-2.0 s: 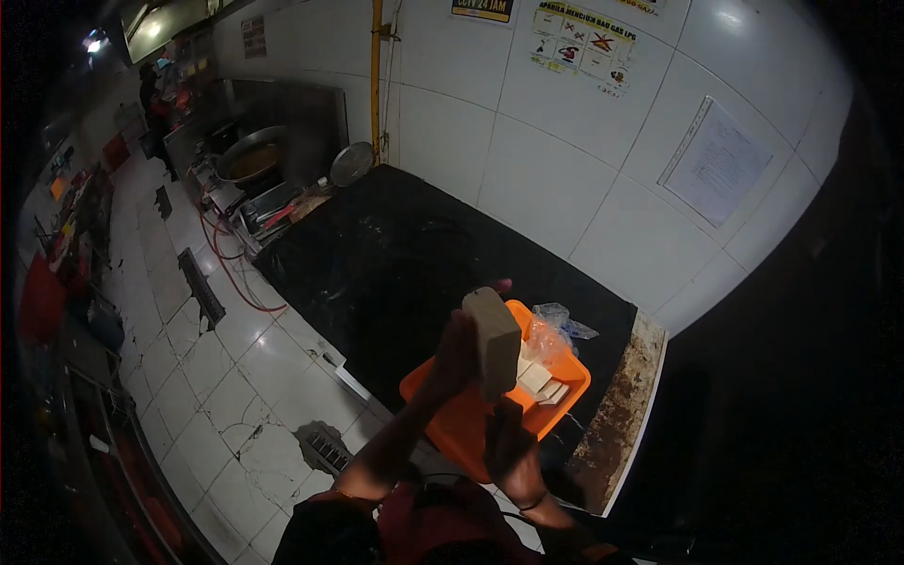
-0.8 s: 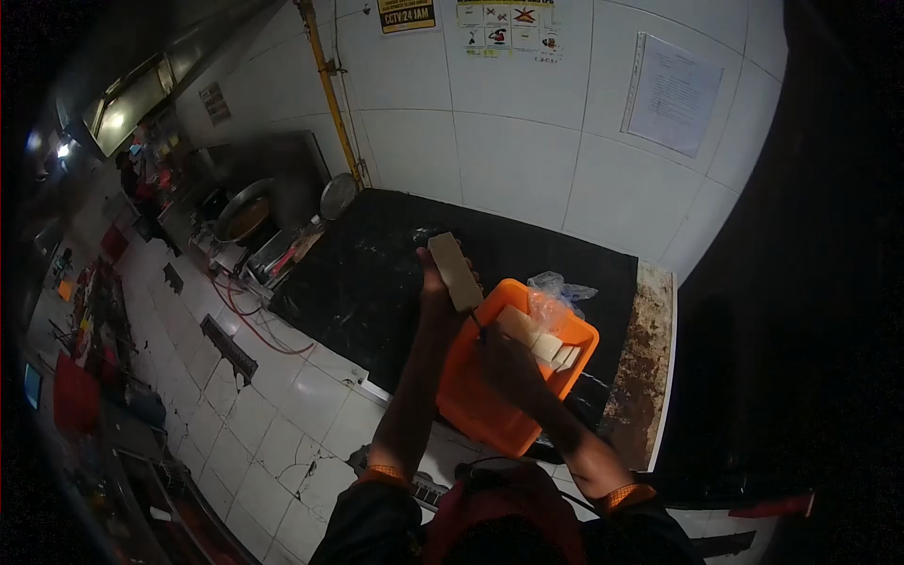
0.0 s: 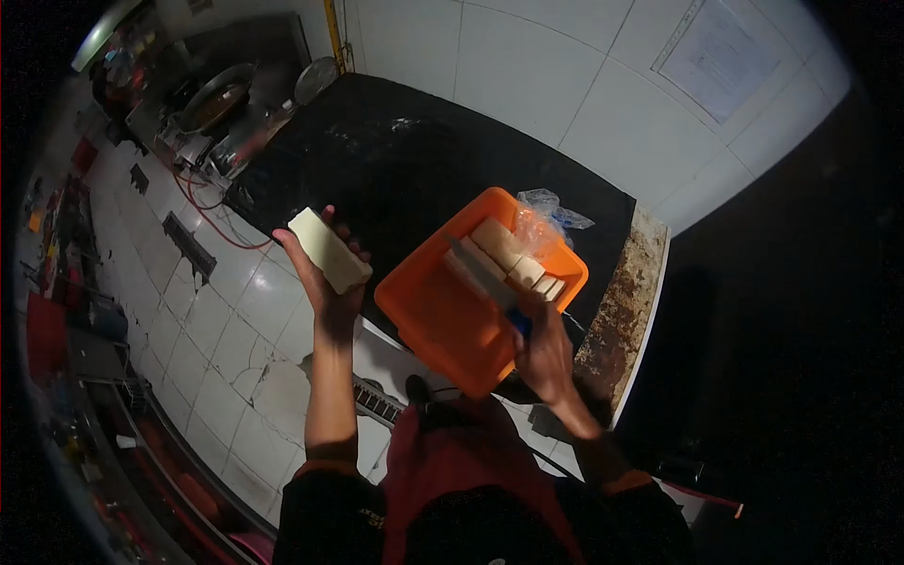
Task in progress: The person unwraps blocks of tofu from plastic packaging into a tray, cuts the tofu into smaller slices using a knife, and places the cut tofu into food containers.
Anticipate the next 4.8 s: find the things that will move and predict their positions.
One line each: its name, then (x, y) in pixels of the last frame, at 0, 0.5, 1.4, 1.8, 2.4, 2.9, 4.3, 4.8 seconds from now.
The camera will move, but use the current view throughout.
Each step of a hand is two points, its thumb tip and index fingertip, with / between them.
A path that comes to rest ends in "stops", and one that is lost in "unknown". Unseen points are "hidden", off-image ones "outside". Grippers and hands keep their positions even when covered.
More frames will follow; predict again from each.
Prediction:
blue-handled knife: (493, 288) (470, 253) (437, 246) (439, 251) (434, 249) (432, 248) (354, 256) (347, 261)
large tofu block: (329, 250) (414, 309) (412, 296) (409, 295) (406, 292) (402, 293) (323, 309) (318, 315)
small stack of tofu slices: (477, 266) (477, 266) (477, 266) (477, 266) (477, 266) (477, 266) (474, 276) (498, 275)
left hand: (275, 232)/(336, 210) (388, 286)/(427, 280) (385, 258)/(437, 252) (382, 256)/(440, 254) (381, 254)/(435, 253) (373, 255)/(428, 252) (276, 290)/(343, 263) (270, 296)/(340, 265)
right hand: (517, 326)/(529, 294) (479, 306)/(500, 278) (506, 257)/(496, 241) (495, 246)/(489, 235) (538, 280)/(528, 276) (530, 277)/(519, 271) (490, 273)/(490, 277) (515, 273)/(516, 271)

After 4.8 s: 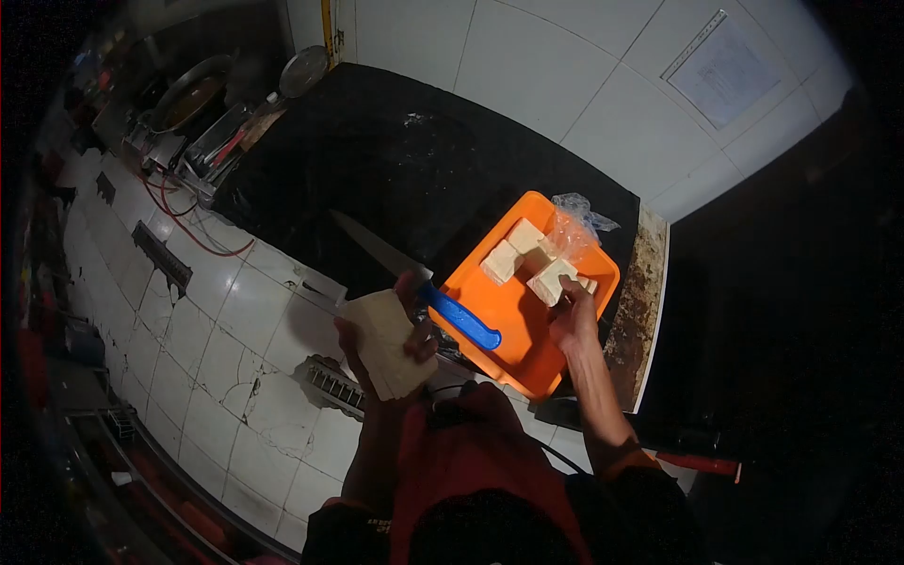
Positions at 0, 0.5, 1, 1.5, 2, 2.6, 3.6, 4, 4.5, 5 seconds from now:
blue-handled knife: (415, 280) (384, 304) (306, 384) (198, 454) (114, 393) (59, 320) (44, 248) (45, 217) (54, 183) (67, 158)
large tofu block: (386, 343) (363, 369) (318, 448) (225, 490) (125, 417) (62, 338) (44, 256) (44, 225) (51, 189) (63, 163)
small stack of tofu slices: (551, 281) (533, 288) (458, 353) (228, 425) (105, 382) (49, 300) (54, 216) (59, 187) (62, 165) (95, 149)
left hand: (323, 327)/(404, 284) (299, 354)/(372, 300) (261, 456)/(301, 384) (202, 510)/(199, 454) (112, 424)/(117, 393) (56, 345)/(61, 323) (39, 260)/(46, 250) (40, 226)/(46, 219) (47, 191)/(53, 186) (60, 163)/(66, 160)
right hand: (563, 278)/(558, 275) (545, 286)/(539, 278) (480, 347)/(453, 317) (230, 429)/(222, 400) (104, 379)/(109, 376) (48, 294)/(53, 300) (55, 211)/(55, 216) (60, 182)/(60, 186) (62, 165)/(64, 165) (95, 147)/(99, 149)

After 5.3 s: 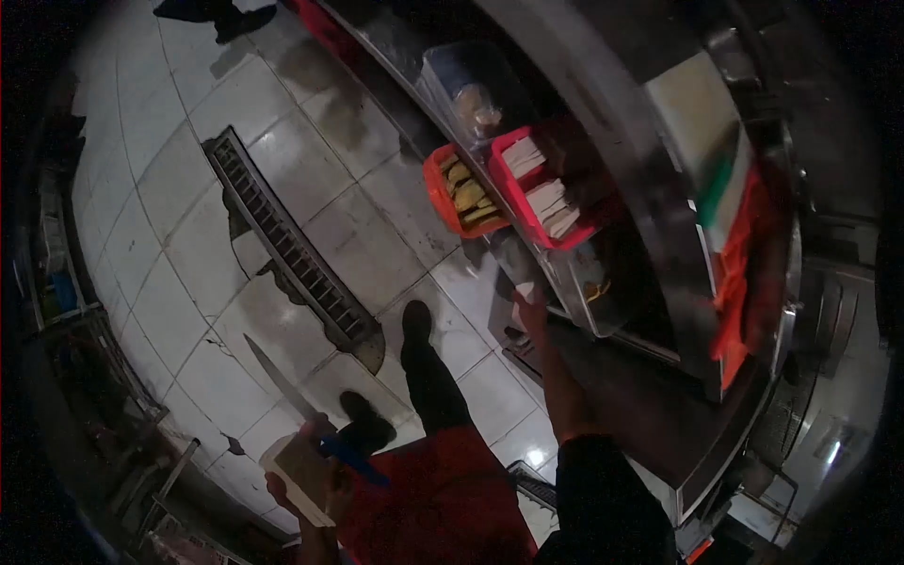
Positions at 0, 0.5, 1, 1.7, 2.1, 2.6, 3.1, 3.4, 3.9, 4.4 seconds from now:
blue-handled knife: (314, 418) (353, 342) (375, 334) (516, 258) (645, 41) (657, 45) stops
large tofu block: (305, 477) (339, 380) (354, 371) (330, 343) (285, 336) (380, 311) (409, 312) (402, 331) (460, 295) (554, 291)
small stack of tofu slices: (525, 295) (529, 266) hidden hidden hidden hidden hidden hidden hidden hidden
flat tofu slab: hidden hidden hidden hidden hidden hidden (521, 289) (557, 286) hidden hidden
left hand: (257, 464)/(306, 417) (306, 381)/(346, 354) (329, 359)/(365, 343) (298, 315)/(344, 290) (225, 296)/(294, 269) (369, 294)/(387, 302) (403, 286)/(416, 307) (394, 306)/(408, 322) (463, 289)/(453, 290) (423, 330)/(403, 316)
right hand: (513, 291)/(528, 282) (526, 262)/(537, 253) (534, 264)/(537, 257) (503, 283)/(535, 214) (658, 84)/(679, 47) (382, 298)/(387, 270) (531, 280)/(523, 279) (551, 282)/(559, 274) (499, 291)/(475, 289) (559, 298)/(561, 287)

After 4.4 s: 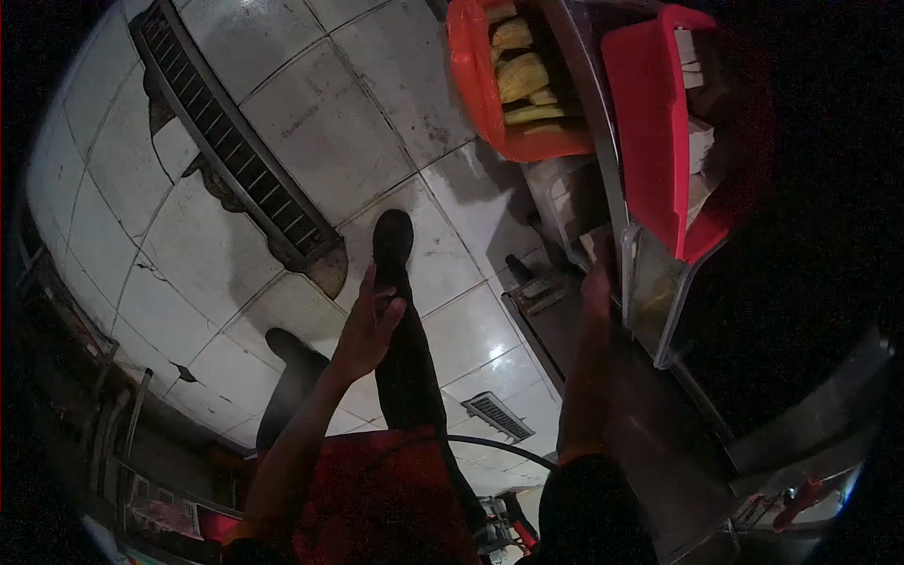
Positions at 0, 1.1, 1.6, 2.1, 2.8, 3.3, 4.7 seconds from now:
left hand: (400, 305)/(370, 266) (264, 391)/(265, 375) (123, 510)/(165, 527) unknown
right hand: (600, 258)/(606, 243) (572, 226)/(576, 219) unknown

